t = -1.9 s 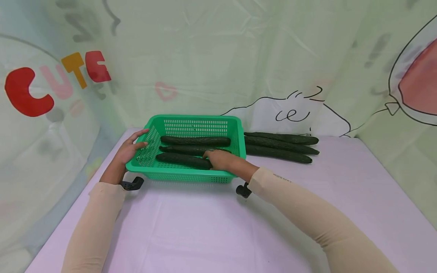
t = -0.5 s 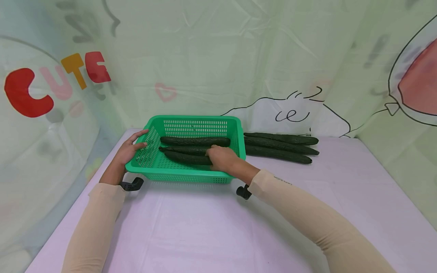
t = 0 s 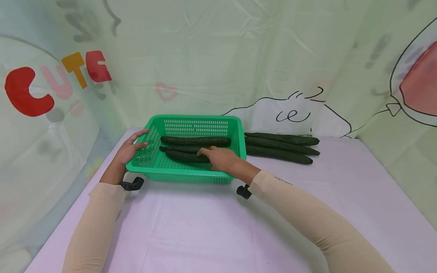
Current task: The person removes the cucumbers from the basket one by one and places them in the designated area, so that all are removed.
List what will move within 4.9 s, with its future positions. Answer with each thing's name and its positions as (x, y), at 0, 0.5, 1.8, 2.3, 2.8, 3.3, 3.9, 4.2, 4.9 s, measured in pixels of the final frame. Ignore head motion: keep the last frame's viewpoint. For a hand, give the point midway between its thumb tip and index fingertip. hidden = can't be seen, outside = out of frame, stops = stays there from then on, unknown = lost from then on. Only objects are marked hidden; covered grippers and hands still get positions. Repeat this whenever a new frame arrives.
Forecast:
dark green cucumber: (193, 159) (194, 158) (196, 145) (217, 135) (259, 139) (290, 149) (280, 158) (277, 160) (274, 163)
right hand: (214, 161) (211, 161) (221, 141) (243, 132) (283, 138) (308, 146) (290, 157) (288, 160) (286, 161)

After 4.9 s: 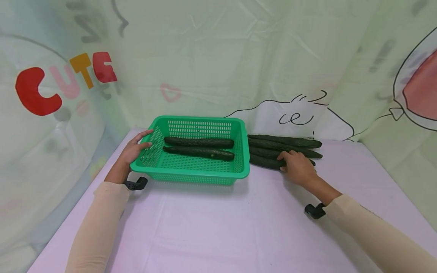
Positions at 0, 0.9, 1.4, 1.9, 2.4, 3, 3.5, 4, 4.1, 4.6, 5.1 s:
right hand: (289, 163) (230, 155) (226, 153) (226, 156) (226, 156) (225, 156) (222, 154) (218, 156) stops

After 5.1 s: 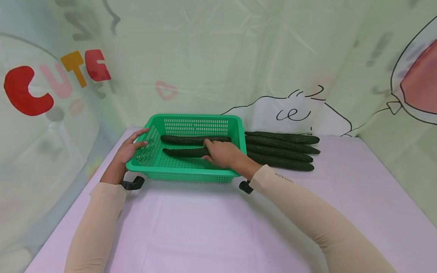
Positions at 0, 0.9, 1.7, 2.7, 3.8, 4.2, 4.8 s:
dark green cucumber: (198, 152) (200, 150) (202, 139) (232, 139) (283, 159) (283, 164) (275, 168)
right hand: (214, 153) (218, 144) (224, 134) (258, 137) (317, 164) (316, 170) (299, 169)

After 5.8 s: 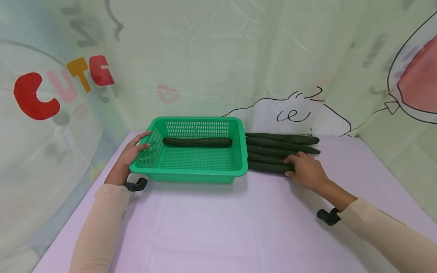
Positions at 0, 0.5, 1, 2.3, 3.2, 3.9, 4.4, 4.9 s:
dark green cucumber: (275, 168) (284, 164) stops
dark green cucumber: (198, 142) (198, 142) (198, 142) (196, 149) stops
right hand: (295, 168) (263, 152) (234, 147) (227, 147) (228, 147) (227, 151) (223, 147) (217, 149)

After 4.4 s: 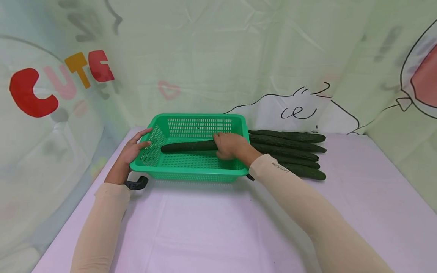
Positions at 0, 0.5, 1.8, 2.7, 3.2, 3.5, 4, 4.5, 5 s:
dark green cucumber: (197, 146) (198, 146) (202, 139) (201, 128) (222, 136) (252, 149) (306, 176) (290, 187) (282, 179)
right hand: (226, 145) (219, 147) (223, 136) (229, 127) (252, 136) (286, 153) (348, 185) (328, 191) (315, 182)

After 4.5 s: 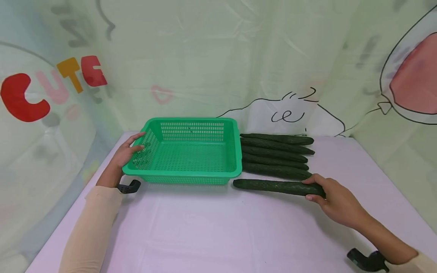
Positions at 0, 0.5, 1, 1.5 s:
dark green cucumber: (279, 187) (272, 180) stops
right hand: (315, 190) (303, 182) stops

